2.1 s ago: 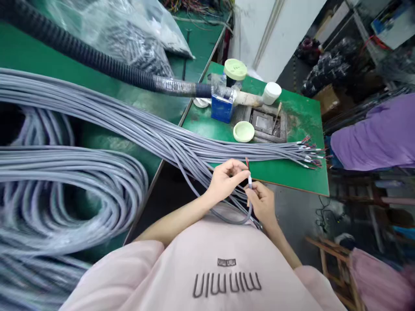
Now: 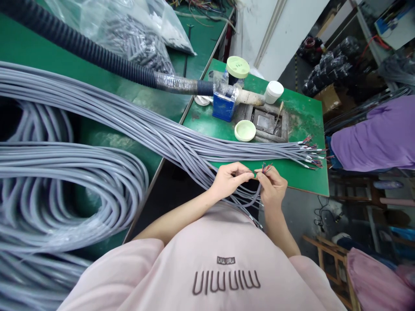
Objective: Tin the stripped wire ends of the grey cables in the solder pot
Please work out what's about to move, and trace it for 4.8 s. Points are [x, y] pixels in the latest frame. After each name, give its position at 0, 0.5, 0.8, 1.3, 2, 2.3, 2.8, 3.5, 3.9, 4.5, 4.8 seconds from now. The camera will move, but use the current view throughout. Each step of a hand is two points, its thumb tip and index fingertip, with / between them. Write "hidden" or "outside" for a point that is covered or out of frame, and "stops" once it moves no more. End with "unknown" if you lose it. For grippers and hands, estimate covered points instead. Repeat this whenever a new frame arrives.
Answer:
grey cable with stripped wire ends: [254, 199] [255, 200] [264, 198] [268, 192] [261, 161] [260, 161] [272, 150] [267, 147] [267, 146] [265, 186] [260, 197]
left hand: [255, 175]/[250, 176] [251, 184]/[246, 187] [254, 178]/[252, 172] [236, 154]/[235, 157] [232, 154]/[230, 156] [232, 155]/[230, 156] [231, 154]/[229, 157] [231, 154]/[230, 157] [231, 154]/[230, 156] [241, 163]/[242, 163] [255, 174]/[254, 167]
right hand: [258, 173]/[256, 172] [258, 174]/[257, 178] [271, 172]/[270, 177] [272, 168]/[272, 172] [251, 130]/[252, 135] [250, 131]/[250, 134] [276, 116]/[276, 120] [272, 120]/[273, 121] [271, 119]/[273, 120] [262, 153]/[267, 163] [257, 165]/[262, 175]

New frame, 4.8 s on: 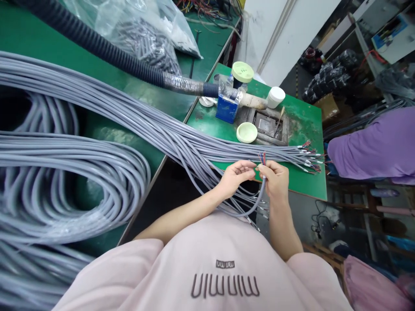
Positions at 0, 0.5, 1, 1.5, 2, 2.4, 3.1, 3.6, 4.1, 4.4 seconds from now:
grey cable with stripped wire ends: [260, 197] [256, 201] [251, 202] [246, 206] [247, 203] [245, 201] [335, 157] [282, 147] [267, 150] [263, 150]
left hand: [256, 174]/[255, 167] [258, 175]/[254, 174] [255, 177]/[256, 184] [257, 190]/[255, 196] [255, 182]/[252, 186] [248, 173]/[252, 178] [245, 210]/[253, 210] [244, 168]/[249, 161] stops
right hand: [259, 165]/[263, 176] [260, 172]/[262, 161] [255, 178]/[253, 170] [265, 165]/[264, 169] [255, 170]/[253, 178] [259, 178]/[256, 170] [335, 138]/[328, 127] [266, 118]/[262, 119] [254, 120]/[252, 123] [252, 121]/[251, 124]

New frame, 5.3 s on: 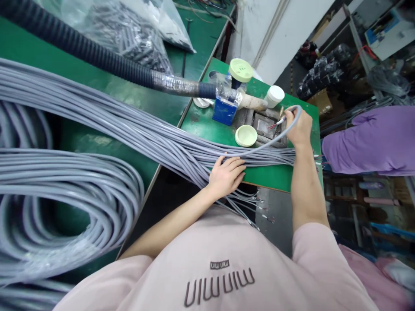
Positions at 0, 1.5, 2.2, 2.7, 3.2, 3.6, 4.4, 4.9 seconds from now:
grey cable with stripped wire ends: [285, 132] [279, 212] [271, 230] [267, 235] [265, 226] [263, 226] stops
left hand: [243, 174]/[247, 168] [260, 187]/[264, 178] [266, 197]/[265, 193] [261, 199]/[257, 202] [271, 196]/[262, 201] [264, 184]/[255, 192] [262, 181]/[253, 187] [262, 181]/[255, 185]
right hand: [288, 110]/[283, 112] [276, 200]/[270, 195] [265, 216]/[267, 216] [261, 221]/[262, 221] [262, 208]/[258, 208] [261, 204]/[255, 208] [260, 200]/[254, 205] [260, 199]/[254, 204]

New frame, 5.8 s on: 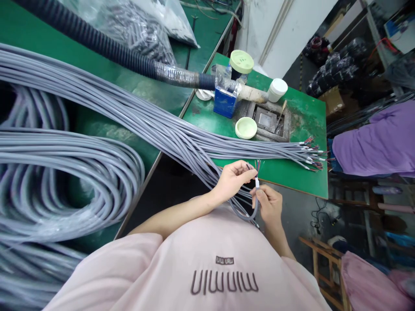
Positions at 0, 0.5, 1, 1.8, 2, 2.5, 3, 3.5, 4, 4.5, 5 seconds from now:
left hand: [259, 171]/[249, 178] [254, 181]/[256, 177] [256, 168]/[254, 167] [254, 164]/[251, 169] [254, 164]/[250, 169] [253, 165]/[249, 168] stops

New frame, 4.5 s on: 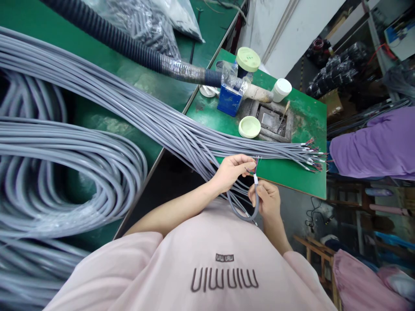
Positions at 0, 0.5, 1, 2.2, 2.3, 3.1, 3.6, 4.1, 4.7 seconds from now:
grey cable with stripped wire ends: [255, 213] [255, 212] [255, 212] [258, 201] [258, 201] [265, 200] [276, 168] [273, 164] [283, 152]
left hand: [257, 164]/[255, 164] [255, 163]/[253, 166] [257, 164]/[253, 165] [262, 172]/[256, 172] [262, 171]/[257, 174] [262, 164]/[259, 165] [238, 150]/[239, 149] [238, 152]/[238, 151] [237, 152]/[237, 152]
right hand: [256, 185]/[250, 193] [256, 185]/[250, 193] [256, 185]/[251, 194] [252, 177]/[252, 164] [255, 175]/[254, 163] [266, 164]/[262, 165] [262, 126]/[272, 135] [251, 124]/[257, 130] [275, 114]/[283, 120]

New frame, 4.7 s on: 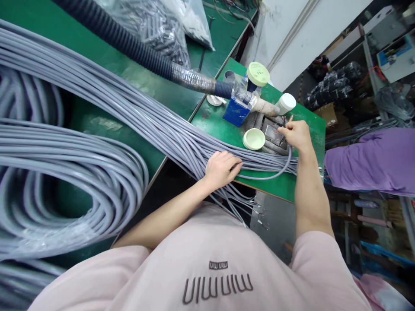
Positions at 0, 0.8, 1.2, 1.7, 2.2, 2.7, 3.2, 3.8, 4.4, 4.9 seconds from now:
grey cable with stripped wire ends: [285, 167] [280, 163] [286, 163] [294, 219] hidden hidden hidden hidden hidden hidden
grey cable with stripped wire ends: hidden hidden hidden hidden hidden [275, 188] [272, 235] [271, 238] [270, 237] [269, 230]
left hand: [241, 165]/[241, 164] [241, 164]/[241, 164] [241, 164]/[240, 163] [241, 167]/[240, 166] [256, 177]/[257, 171] [267, 189]/[264, 188] [274, 208]/[273, 203] [279, 196]/[272, 195] [274, 185]/[267, 186] [269, 183]/[264, 184]
right hand: [280, 129]/[287, 136] [277, 131]/[281, 135] [283, 130]/[293, 137] [322, 201]/[319, 203] [260, 220]/[254, 220] [299, 188]/[292, 184] [274, 211]/[265, 205] [279, 202]/[268, 209] [278, 199]/[270, 208] [275, 197]/[266, 200]

